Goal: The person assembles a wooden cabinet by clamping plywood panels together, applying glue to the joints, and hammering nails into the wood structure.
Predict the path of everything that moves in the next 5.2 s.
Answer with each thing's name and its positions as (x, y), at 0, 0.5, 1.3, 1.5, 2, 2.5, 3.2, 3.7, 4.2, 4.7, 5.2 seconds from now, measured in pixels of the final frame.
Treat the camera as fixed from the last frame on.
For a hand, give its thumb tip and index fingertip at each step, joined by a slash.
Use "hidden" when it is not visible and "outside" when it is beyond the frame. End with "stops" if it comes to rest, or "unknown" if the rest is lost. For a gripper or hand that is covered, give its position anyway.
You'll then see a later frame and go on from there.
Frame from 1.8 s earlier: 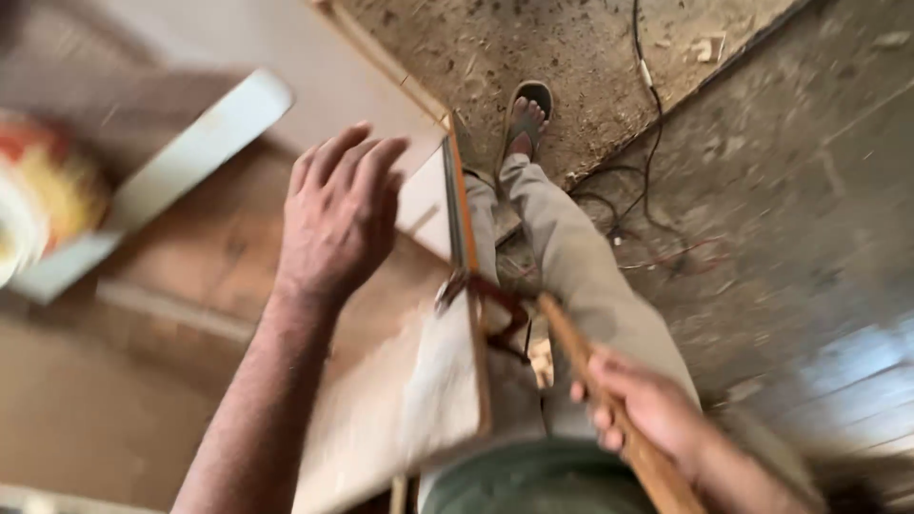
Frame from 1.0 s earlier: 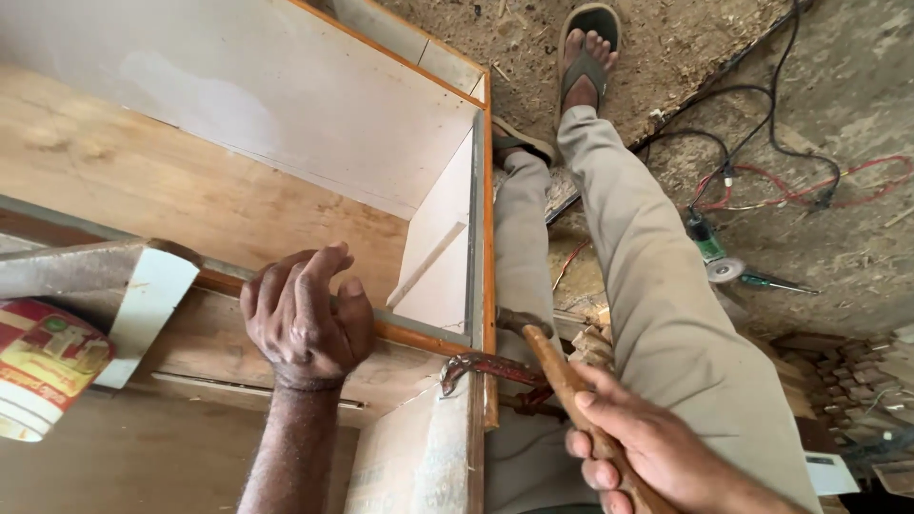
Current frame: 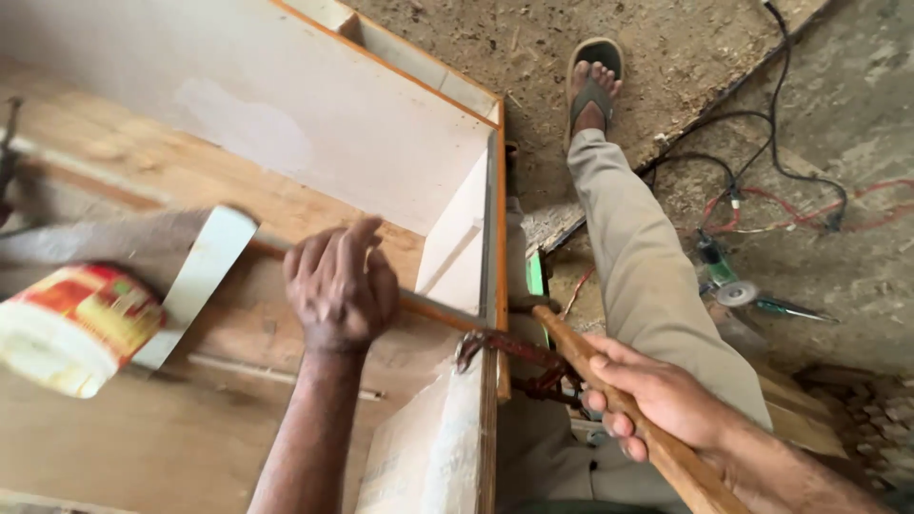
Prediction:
wooden-handled hammer: (617, 391) outside outside outside outside (755, 462) (737, 467) (727, 470) (709, 444) (666, 459) outside
left hand: (367, 250)/(374, 220) (376, 244)/(378, 214) outside/(428, 463) (455, 513)/(422, 459) (450, 502)/(422, 455) (452, 499)/(416, 471) outside/(412, 484) (455, 512)/(415, 486) outside/(413, 484) outside/(382, 511) (165, 389)/(88, 436)
right hand: (596, 353)/(578, 337) outside/(627, 504) outside (534, 489)/(521, 490) outside (728, 474)/(751, 456) (691, 457)/(692, 432) (694, 442)/(695, 414) (689, 431)/(690, 401) (720, 474)/(714, 409) outside

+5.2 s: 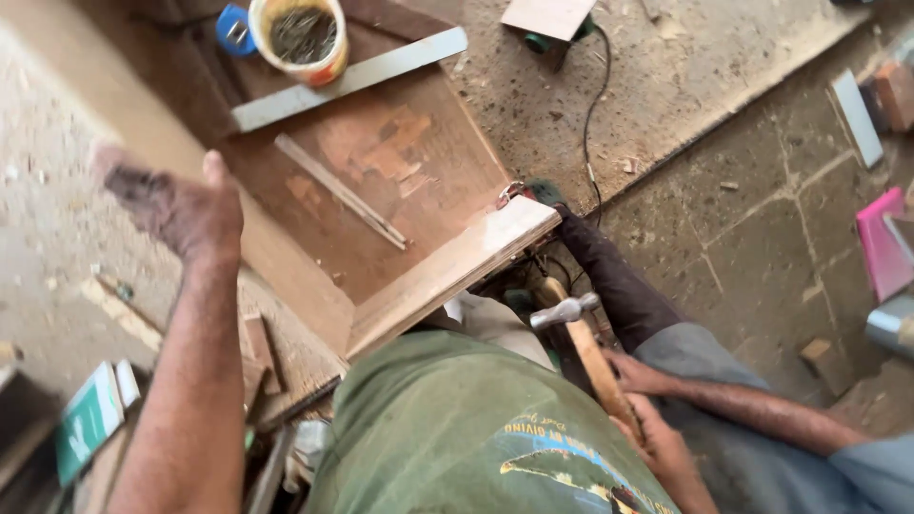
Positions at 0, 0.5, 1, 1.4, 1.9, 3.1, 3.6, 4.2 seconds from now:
wooden-handled hammer: (601, 378) (617, 363) (644, 265) (538, 179) (530, 117) (526, 80) (555, 187) (564, 60)
left hand: (209, 162)/(99, 154) (190, 160)/(91, 157) (211, 158)/(98, 154) (223, 170)/(133, 162) (233, 189)/(156, 179) (229, 190)/(147, 177) stops
right hand: (612, 418)/(616, 392) (609, 404)/(611, 385) (631, 302)/(645, 275) (559, 190)/(551, 158) (549, 150)/(564, 127) (529, 145)/(532, 119) (585, 189)/(599, 175) (575, 125)/(585, 84)

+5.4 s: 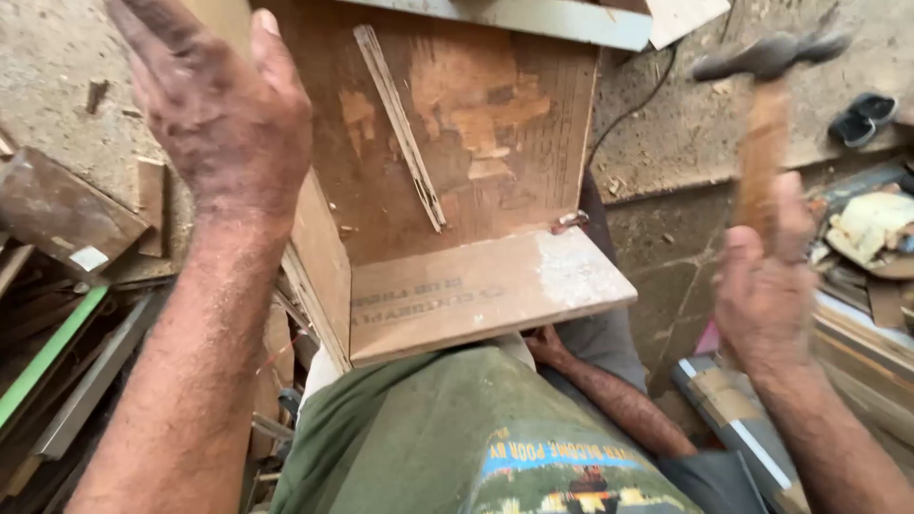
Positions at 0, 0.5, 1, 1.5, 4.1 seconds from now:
wooden-handled hammer: (761, 164) (635, 262) (663, 213) (731, 140) (665, 195)
left hand: (256, 66)/(124, 10) (265, 65)/(133, 10) (253, 65)/(145, 6) (249, 62)/(155, 11) unknown
right hand: (720, 248)/(730, 231) (665, 275)/(664, 251) (688, 250)/(680, 213) (682, 240)/(676, 206) (682, 252)/(685, 197)

